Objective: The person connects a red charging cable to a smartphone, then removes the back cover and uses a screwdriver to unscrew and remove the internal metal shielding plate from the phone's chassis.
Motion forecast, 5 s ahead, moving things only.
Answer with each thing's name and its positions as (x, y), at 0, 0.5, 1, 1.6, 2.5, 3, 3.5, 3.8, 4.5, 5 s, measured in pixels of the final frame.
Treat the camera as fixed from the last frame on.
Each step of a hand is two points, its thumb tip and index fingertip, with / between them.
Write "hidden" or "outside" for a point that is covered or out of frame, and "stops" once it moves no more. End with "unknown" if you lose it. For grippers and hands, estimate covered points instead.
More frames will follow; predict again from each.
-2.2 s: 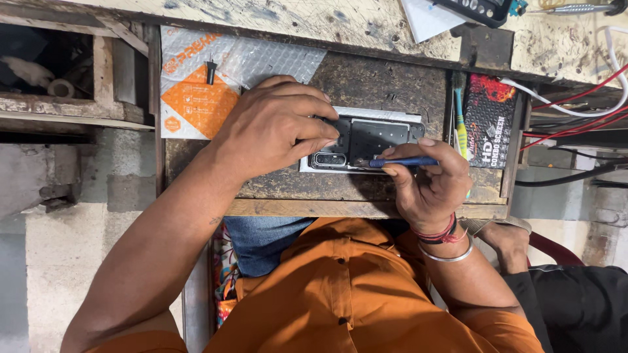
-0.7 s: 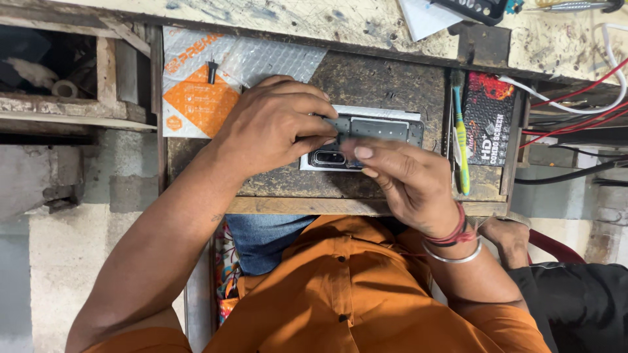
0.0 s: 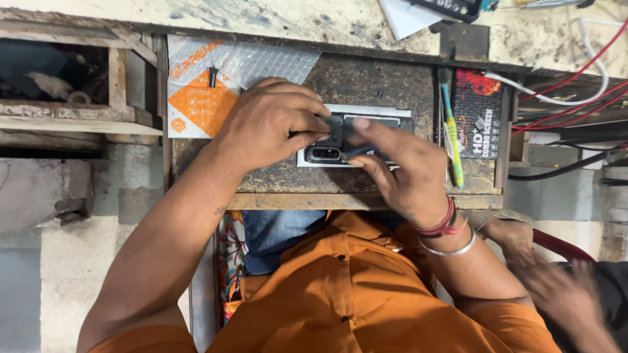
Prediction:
blue precision screwdriver: (357, 152) (361, 150) (377, 132) (374, 133) (374, 110) (348, 114) hidden hidden hidden hidden
left hand: (317, 140)/(322, 131) (322, 134)/(323, 125) (321, 138)/(319, 124) (325, 138)/(319, 126) (314, 110)/(313, 99) (318, 124)/(316, 107) (301, 121)/(304, 103) (274, 122)/(278, 92) (265, 115)/(285, 87) (275, 119)/(278, 96)
right hand: (353, 160)/(360, 125) (353, 158)/(363, 122) (366, 134)/(405, 123) (366, 134)/(403, 126) (362, 112)/(394, 76) (336, 121)/(359, 82) (320, 140)/(317, 107) (303, 144)/(294, 108) (295, 142)/(287, 110) (301, 148)/(295, 113)

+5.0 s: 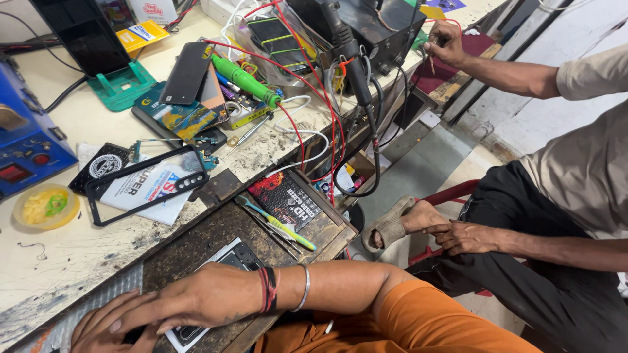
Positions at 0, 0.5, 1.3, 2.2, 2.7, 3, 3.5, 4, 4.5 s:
blue precision screwdriver: hidden (183, 300) (182, 339) (194, 261) (191, 264) (191, 264) (192, 266) (192, 267) (252, 213)
left hand: (161, 318)/(151, 300) (162, 305)/(159, 291) (146, 289)/(143, 282) (182, 305)/(167, 287) (171, 302)/(161, 297) (171, 300)/(161, 299) (171, 301)/(162, 298) (170, 299)/(163, 293) (176, 305)/(176, 296)
right hand: (164, 339)/(133, 325) (181, 308)/(187, 282) (179, 343)/(184, 328) (193, 254)/(203, 237) (191, 257)/(199, 242) (190, 258)/(198, 242) (191, 262)/(200, 246) (191, 264)/(200, 248) (241, 217)/(257, 187)

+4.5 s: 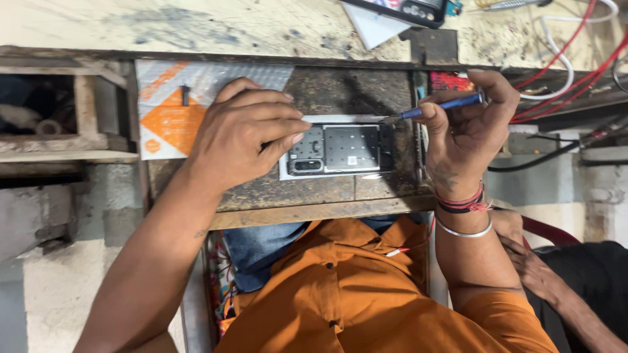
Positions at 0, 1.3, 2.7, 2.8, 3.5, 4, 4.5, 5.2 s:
blue precision screwdriver: (437, 107) (417, 106) (414, 106) (412, 107) (349, 127) (339, 128) (330, 126) (362, 122)
left hand: (299, 135)/(303, 127) (299, 145)/(304, 135) (300, 143)/(302, 136) (299, 143)/(302, 135) (297, 137)/(292, 127) (281, 136)/(281, 125) (276, 124)/(269, 110) (295, 154)/(296, 106)
right hand: (423, 102)/(471, 84) (400, 113)/(421, 80) (392, 112)/(413, 75) (392, 114)/(414, 71) (336, 132)/(371, 116) (327, 138)/(345, 119) (317, 139)/(334, 121) (363, 128)/(390, 109)

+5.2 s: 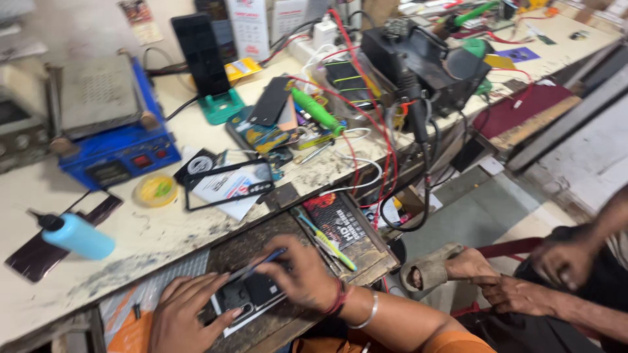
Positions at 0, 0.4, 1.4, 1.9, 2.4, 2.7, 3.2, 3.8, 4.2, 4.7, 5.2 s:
blue precision screwdriver: (257, 265) (323, 245) (328, 264) (317, 268) (316, 262) (313, 267) (314, 266) (271, 301) (229, 338) (237, 330) (271, 284)
left hand: (236, 311)/(222, 276) (245, 330)/(230, 275) (241, 335)/(224, 286) (243, 335)/(226, 286) (241, 335)/(224, 287) (241, 334)/(224, 286) (241, 334)/(224, 286) (169, 299)/(160, 289) (141, 300)/(142, 289) (162, 297)/(159, 286) (238, 316)/(231, 298)
right hand: (261, 268)/(270, 248) (321, 248)/(332, 229) (324, 270)/(338, 242) (313, 276)/(310, 256) (308, 270)/(309, 245) (310, 273)/(308, 248) (310, 273)/(306, 251) (271, 304)/(286, 284) (227, 341)/(235, 326) (236, 333)/(245, 318) (273, 284)/(287, 270)

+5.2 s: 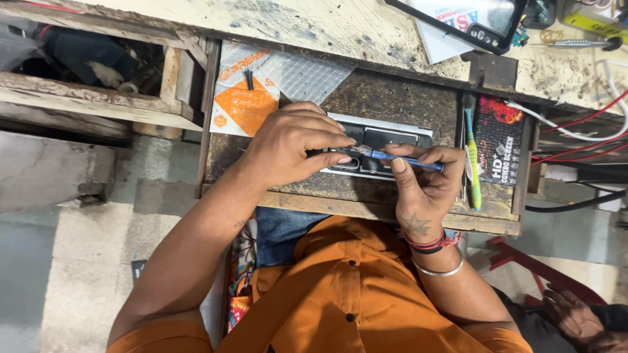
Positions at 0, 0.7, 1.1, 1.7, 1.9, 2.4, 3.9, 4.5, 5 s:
blue precision screwdriver: (396, 158) (395, 159) (394, 161) (396, 162) (394, 162) (393, 162) (393, 133) (388, 143) (376, 144)
left hand: (346, 163)/(352, 140) (345, 153)/(347, 143) (346, 154)/(345, 146) (344, 155)/(344, 144) (345, 156)/(344, 144) (344, 154)/(344, 143) (332, 130)/(339, 119) (340, 140)/(341, 124) (339, 139)/(340, 124)
right hand: (398, 160)/(425, 158) (396, 161)/(423, 160) (394, 162)/(421, 161) (395, 163)/(421, 163) (394, 163)/(419, 162) (395, 163)/(420, 163) (380, 135)/(417, 109) (375, 148)/(404, 116) (359, 151)/(371, 126)

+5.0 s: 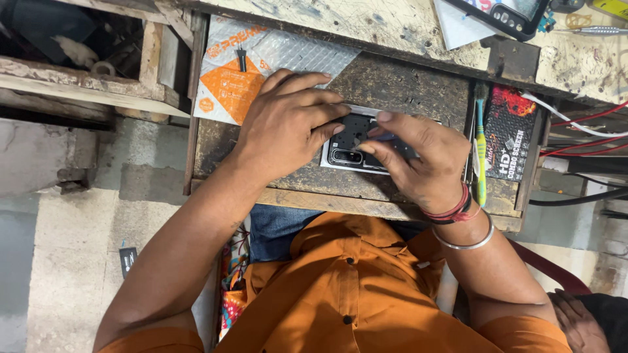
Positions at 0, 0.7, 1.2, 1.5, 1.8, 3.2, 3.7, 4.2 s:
blue precision screwdriver: (385, 138) (360, 149) (412, 138) (436, 132) (463, 126) (458, 132) stops
teal glass packet with peach phone cover: hidden hidden hidden hidden hidden outside outside (317, 157)
left hand: (341, 130)/(342, 113) (342, 129)/(342, 113) (335, 127)/(339, 112) (335, 126)/(340, 110) (338, 127)/(341, 110) (337, 124)/(339, 109) (342, 126)/(342, 109) (315, 148)/(316, 127)
right hand: (365, 145)/(379, 119) (362, 155)/(367, 132) (359, 155)/(366, 128) (364, 159)/(370, 136) (463, 141)/(466, 132) outside outside (409, 219)/(399, 212)

